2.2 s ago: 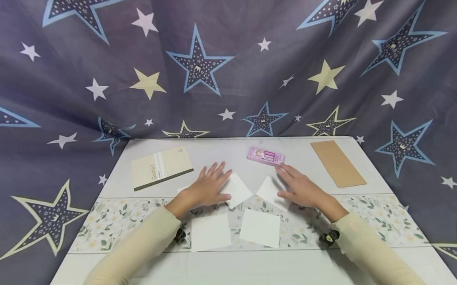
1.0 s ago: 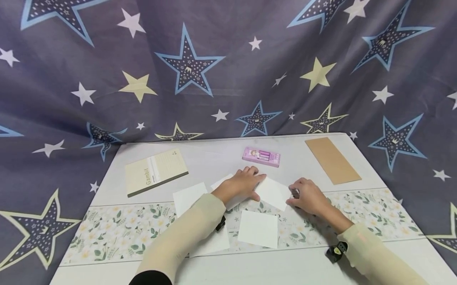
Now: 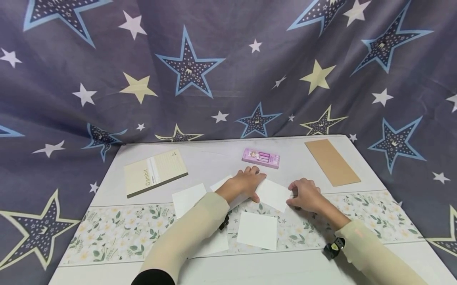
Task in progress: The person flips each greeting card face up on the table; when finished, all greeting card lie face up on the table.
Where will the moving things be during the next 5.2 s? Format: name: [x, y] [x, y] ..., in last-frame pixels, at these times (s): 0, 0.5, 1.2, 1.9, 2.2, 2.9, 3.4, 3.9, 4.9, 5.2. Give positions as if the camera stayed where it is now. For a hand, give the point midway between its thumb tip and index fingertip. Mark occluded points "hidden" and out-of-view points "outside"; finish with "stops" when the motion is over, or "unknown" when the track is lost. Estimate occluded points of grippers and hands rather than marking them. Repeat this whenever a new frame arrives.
white greeting card with calligraphy: [273, 195] [274, 195] [274, 194] [279, 182] [281, 182] stops
left hand: [259, 187] [259, 187] [258, 186] [258, 178] [262, 179] [268, 184] [269, 184] [268, 185] [246, 209] [238, 221]
right hand: [283, 195] [284, 195] [284, 192] [289, 181] [288, 181] [290, 180] [289, 179] [289, 180] [271, 202] [264, 217]

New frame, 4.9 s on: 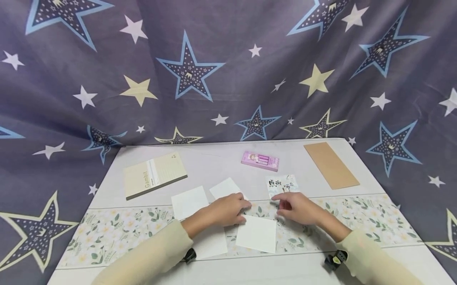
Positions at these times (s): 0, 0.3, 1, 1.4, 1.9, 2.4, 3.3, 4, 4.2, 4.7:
white greeting card with calligraphy: [256, 234] [256, 234] [256, 232] [256, 231] [259, 211] [269, 203] [287, 211] [292, 213] stops
left hand: [245, 212] [238, 224] [237, 226] [239, 225] [241, 204] [250, 202] [271, 212] [275, 216] stops
right hand: [270, 205] [263, 220] [264, 227] [264, 225] [272, 215] [279, 202] [291, 206] stops

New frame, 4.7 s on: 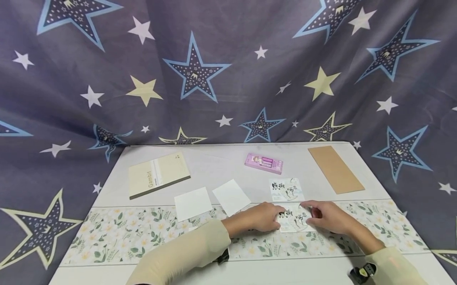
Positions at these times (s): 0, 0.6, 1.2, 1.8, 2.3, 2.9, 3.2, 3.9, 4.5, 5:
white greeting card with calligraphy: [231, 197] [231, 197] [231, 197] [229, 198] [231, 199] [234, 192] [240, 183] [248, 188] [250, 186] [253, 183]
left hand: [279, 218] [256, 203] [219, 189] [218, 192] [218, 191] [216, 183] [219, 179] [230, 182] [232, 180] [232, 177]
right hand: [298, 211] [284, 199] [252, 195] [240, 198] [241, 198] [247, 193] [249, 178] [252, 184] [254, 181] [260, 173]

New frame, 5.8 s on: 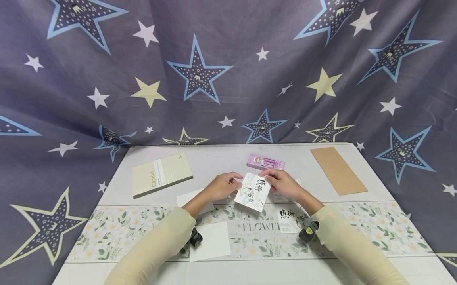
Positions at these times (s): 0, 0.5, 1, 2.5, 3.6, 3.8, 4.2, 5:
white greeting card with calligraphy: [253, 192] [253, 198] [252, 180] [251, 190] stops
left hand: [238, 180] [241, 182] [233, 176] [234, 186] [234, 189] [229, 194] [210, 206] [190, 236]
right hand: [258, 176] [256, 179] [259, 178] [254, 182] [254, 183] [253, 185] [239, 203] [220, 224]

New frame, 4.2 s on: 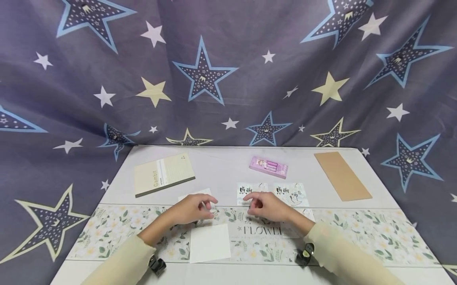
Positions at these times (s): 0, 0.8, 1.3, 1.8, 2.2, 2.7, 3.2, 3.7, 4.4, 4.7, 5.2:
white greeting card with calligraphy: [210, 243] [210, 243] [209, 244] [209, 244] [209, 243] [213, 233] [220, 219] [231, 214] [251, 221] stops
left hand: [212, 208] [191, 237] [191, 237] [191, 238] [191, 237] [193, 228] [201, 219] [214, 216] [236, 219] stops
right hand: [241, 205] [222, 226] [221, 230] [223, 233] [223, 232] [226, 227] [233, 217] [240, 208] [258, 218] stops

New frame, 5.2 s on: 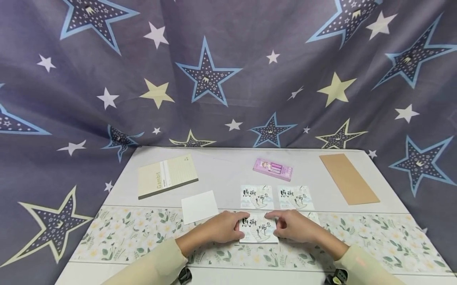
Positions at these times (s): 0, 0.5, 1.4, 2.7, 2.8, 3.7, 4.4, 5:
white greeting card with calligraphy: [200, 207] [200, 207] [200, 207] [199, 207] [199, 207] [201, 206] [207, 194] [214, 195]
left hand: [243, 224] [243, 223] [215, 204] [180, 209] [180, 209] [182, 203] [185, 194] [199, 191]
right hand: [264, 223] [263, 223] [240, 207] [208, 200] [208, 199] [211, 198] [223, 198] [223, 191]

